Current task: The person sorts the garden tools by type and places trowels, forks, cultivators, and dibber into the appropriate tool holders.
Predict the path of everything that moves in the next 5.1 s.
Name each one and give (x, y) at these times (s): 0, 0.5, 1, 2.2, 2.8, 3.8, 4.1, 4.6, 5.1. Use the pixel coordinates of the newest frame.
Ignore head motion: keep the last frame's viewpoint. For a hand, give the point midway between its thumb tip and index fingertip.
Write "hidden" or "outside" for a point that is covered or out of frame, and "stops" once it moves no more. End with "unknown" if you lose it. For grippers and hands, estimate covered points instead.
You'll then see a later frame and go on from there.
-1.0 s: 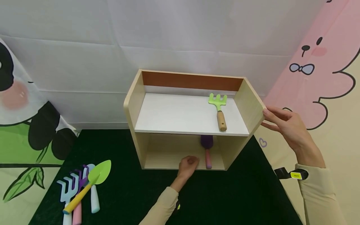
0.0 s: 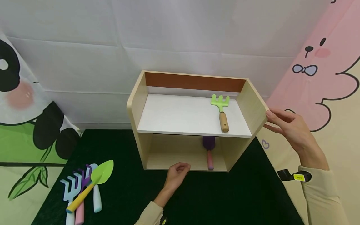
left hand: (184, 165) (178, 166) (171, 168) (155, 169) (145, 171) (126, 173) (120, 173) (109, 176) (95, 178)

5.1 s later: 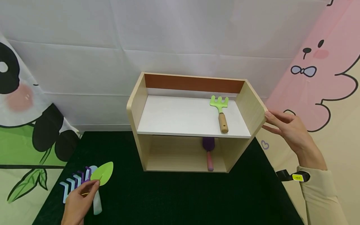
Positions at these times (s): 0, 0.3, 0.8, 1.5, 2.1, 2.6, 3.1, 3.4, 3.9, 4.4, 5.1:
green trowel with yellow handle: (96, 181) (96, 181) (96, 181) (93, 186) (96, 185) (96, 187) (98, 185) (101, 185) (106, 185) (111, 186) (123, 188)
left hand: (95, 180) (87, 181) (82, 187) (82, 196) (86, 197) (87, 197) (90, 196) (94, 196) (99, 196) (104, 198) (113, 199)

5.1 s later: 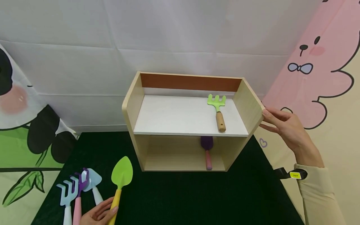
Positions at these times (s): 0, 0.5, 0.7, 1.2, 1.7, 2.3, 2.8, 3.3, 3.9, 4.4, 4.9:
green trowel with yellow handle: (119, 189) (130, 188) (135, 187) (147, 183) (152, 179) (158, 173) (163, 167) (167, 163) (173, 160) (177, 158) (179, 155)
left hand: (111, 200) (123, 199) (127, 198) (139, 193) (145, 189) (152, 183) (157, 177) (160, 173) (167, 168) (171, 166) (175, 161)

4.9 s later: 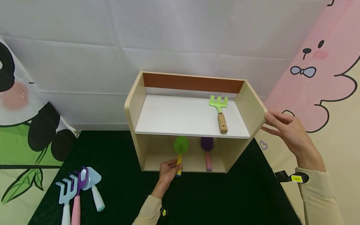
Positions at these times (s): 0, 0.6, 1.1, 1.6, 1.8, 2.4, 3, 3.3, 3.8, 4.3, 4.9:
green trowel with yellow handle: (180, 156) (185, 153) stops
left hand: (176, 162) (182, 159) (183, 158) (183, 158) (183, 158) (181, 158) (177, 161) (175, 162) (171, 165) (162, 170) (152, 174)

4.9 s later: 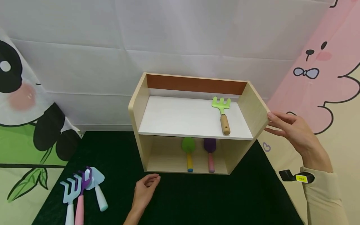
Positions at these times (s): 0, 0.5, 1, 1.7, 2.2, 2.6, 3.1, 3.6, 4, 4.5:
left hand: (154, 175) (148, 175) (142, 178) (127, 181) (113, 186) (101, 191) (94, 195) (96, 195) (98, 195) (101, 194)

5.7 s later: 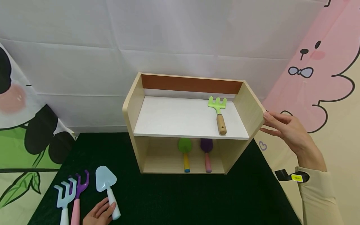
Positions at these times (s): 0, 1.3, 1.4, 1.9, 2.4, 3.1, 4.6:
light blue trowel: (109, 191) (126, 190) (127, 190) (138, 188) (145, 185) (150, 175) (157, 158)
left hand: (109, 199) (123, 198) (124, 198) (135, 197) (141, 193) (146, 183) (153, 164)

